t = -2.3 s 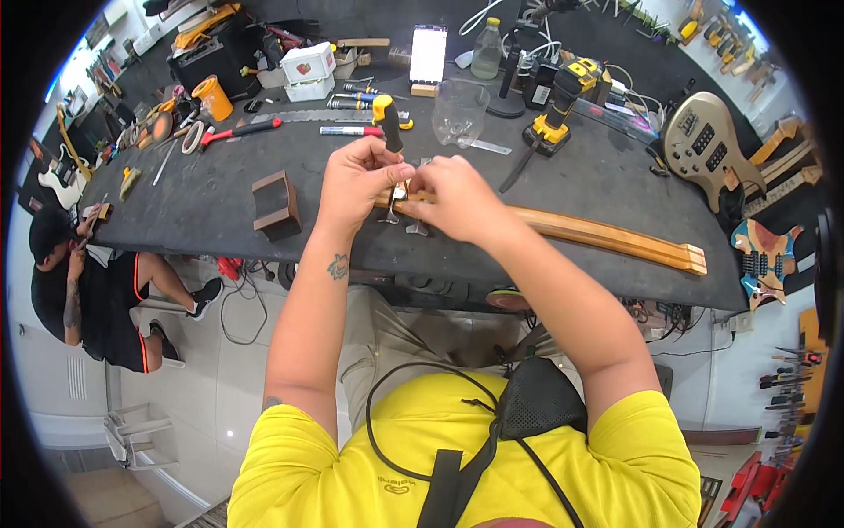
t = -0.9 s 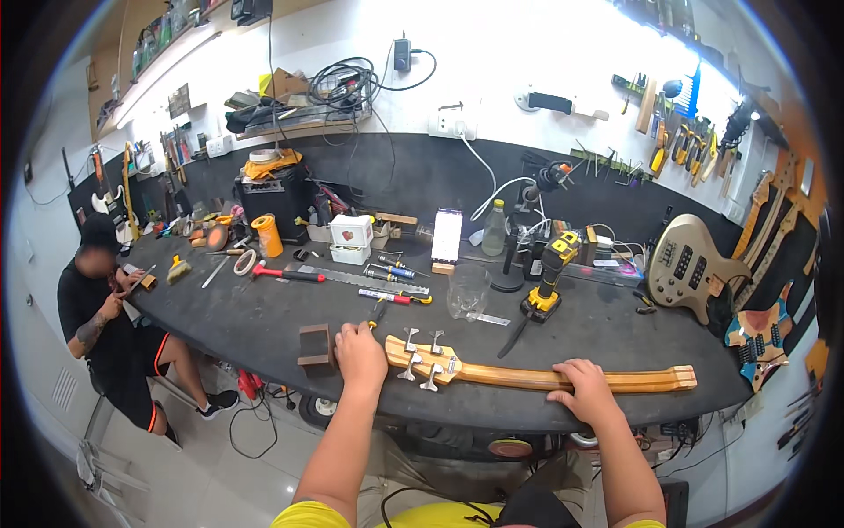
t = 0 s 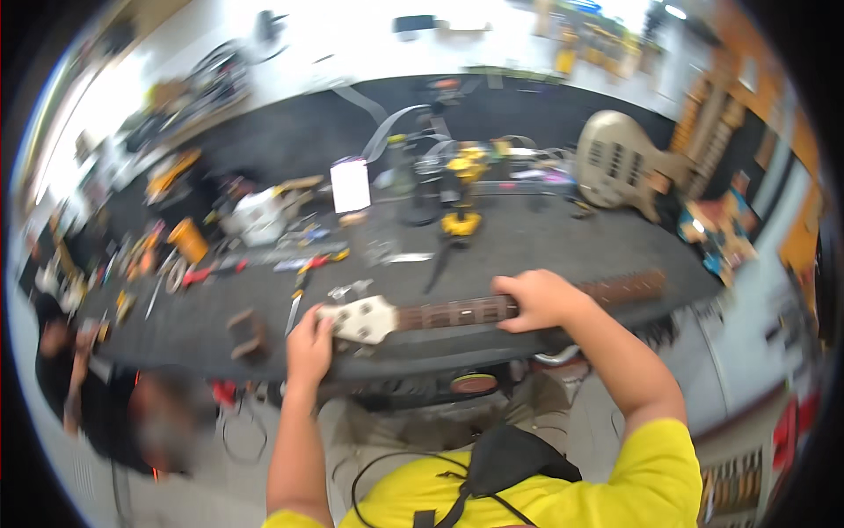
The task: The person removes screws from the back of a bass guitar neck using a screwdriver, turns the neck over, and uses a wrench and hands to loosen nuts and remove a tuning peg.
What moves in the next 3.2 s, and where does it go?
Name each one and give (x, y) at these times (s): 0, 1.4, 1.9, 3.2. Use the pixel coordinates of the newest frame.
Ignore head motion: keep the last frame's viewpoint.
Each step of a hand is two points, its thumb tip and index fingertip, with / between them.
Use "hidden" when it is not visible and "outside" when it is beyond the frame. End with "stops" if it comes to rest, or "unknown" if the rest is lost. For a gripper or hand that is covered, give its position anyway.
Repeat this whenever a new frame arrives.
left hand: (324, 317)/(319, 304) (224, 205)/(228, 201) (216, 190)/(216, 184) (291, 261)/(289, 252)

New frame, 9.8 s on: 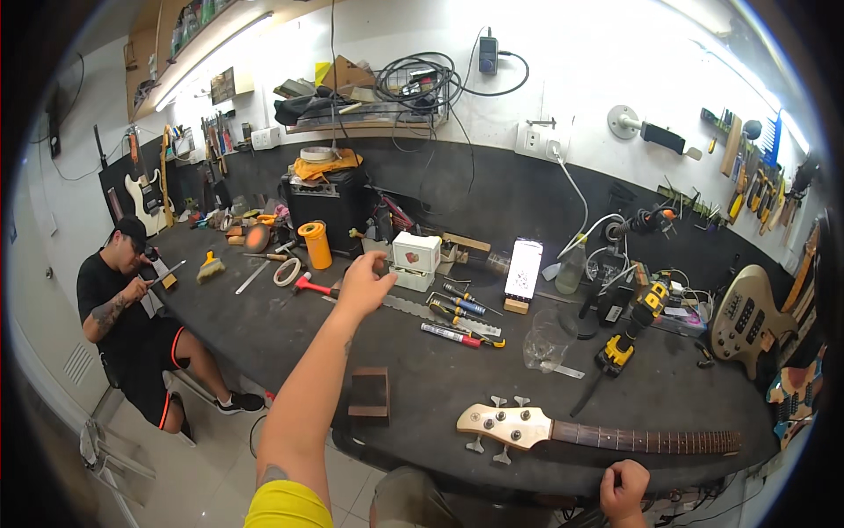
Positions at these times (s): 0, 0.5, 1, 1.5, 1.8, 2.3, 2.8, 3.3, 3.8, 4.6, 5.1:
white plastic tub with red picture: (415, 252) (426, 250) (413, 215) (366, 268) (372, 268) (381, 271) stops
silver open-end wrench: hidden hidden hidden hidden hidden hidden hidden (358, 205) (477, 400) (480, 404) (386, 182)
left hand: (392, 274)/(383, 255) (410, 260)/(426, 230) (394, 226)/(397, 195) (358, 288)/(352, 256) (369, 289)/(359, 269) (394, 234)/(386, 229) (369, 217)/(367, 217) (369, 200)/(363, 206) (472, 400)/(472, 393) (480, 405)/(473, 399) (397, 187)/(401, 183)

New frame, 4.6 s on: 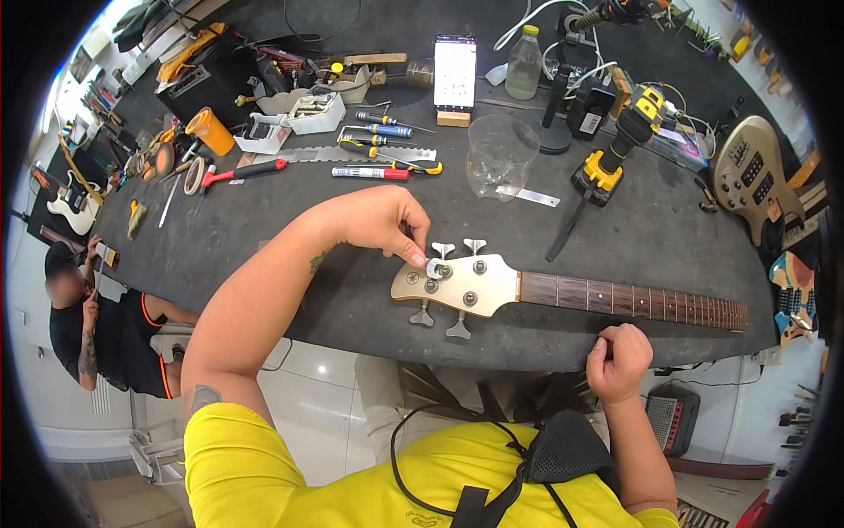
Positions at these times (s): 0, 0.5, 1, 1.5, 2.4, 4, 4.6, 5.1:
silver open-end wrench: (425, 261) (247, 38) (271, 64) hidden hidden hidden hidden hidden
silver wrench with yellow band: hidden hidden hidden hidden (276, 84) (423, 271) (418, 264) (406, 271)
left hand: (424, 263)/(416, 255) (261, 36)/(266, 30) (276, 63)/(267, 63) (293, 72)/(281, 79) (254, 45)/(270, 51) (404, 275)/(433, 259) (408, 268)/(417, 256) (401, 277)/(400, 268)
right hand: (602, 339)/(605, 338) (605, 349)/(609, 346) (605, 353)/(610, 347) (603, 354)/(609, 348) (602, 351)/(606, 347) (578, 307)/(602, 277) stops

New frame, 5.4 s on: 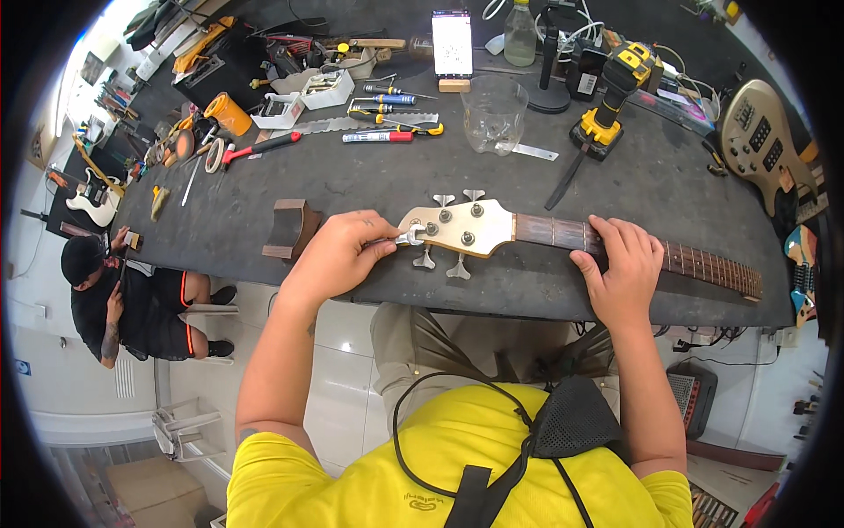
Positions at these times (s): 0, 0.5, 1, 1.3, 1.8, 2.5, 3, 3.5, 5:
silver wrench with yellow band: (398, 239) (408, 231) (416, 245) (410, 251) (442, 254) (446, 258) (478, 294) (519, 261) (436, 267)
left hand: (392, 242)/(397, 229) (398, 233)/(407, 218) (403, 271)/(408, 239) (393, 276)/(400, 243) (427, 263)/(440, 241) (434, 276)/(443, 246) (487, 297)/(487, 269) (539, 255)/(544, 254) (430, 279)/(432, 257)

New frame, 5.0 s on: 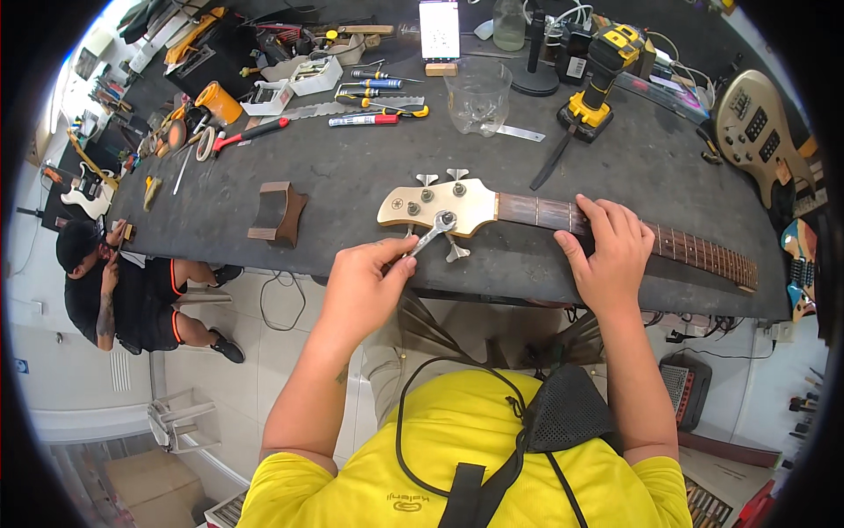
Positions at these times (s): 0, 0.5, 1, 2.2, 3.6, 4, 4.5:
silver wrench with yellow band: (417, 248) (419, 253) (473, 269) (388, 277) (397, 256) (401, 260) (405, 261)
left hand: (411, 260)/(413, 238) (411, 265)/(412, 240) (476, 264)/(484, 262) (388, 297)/(398, 275) (387, 276)/(394, 256) (391, 276)/(398, 259) (398, 276)/(403, 258)

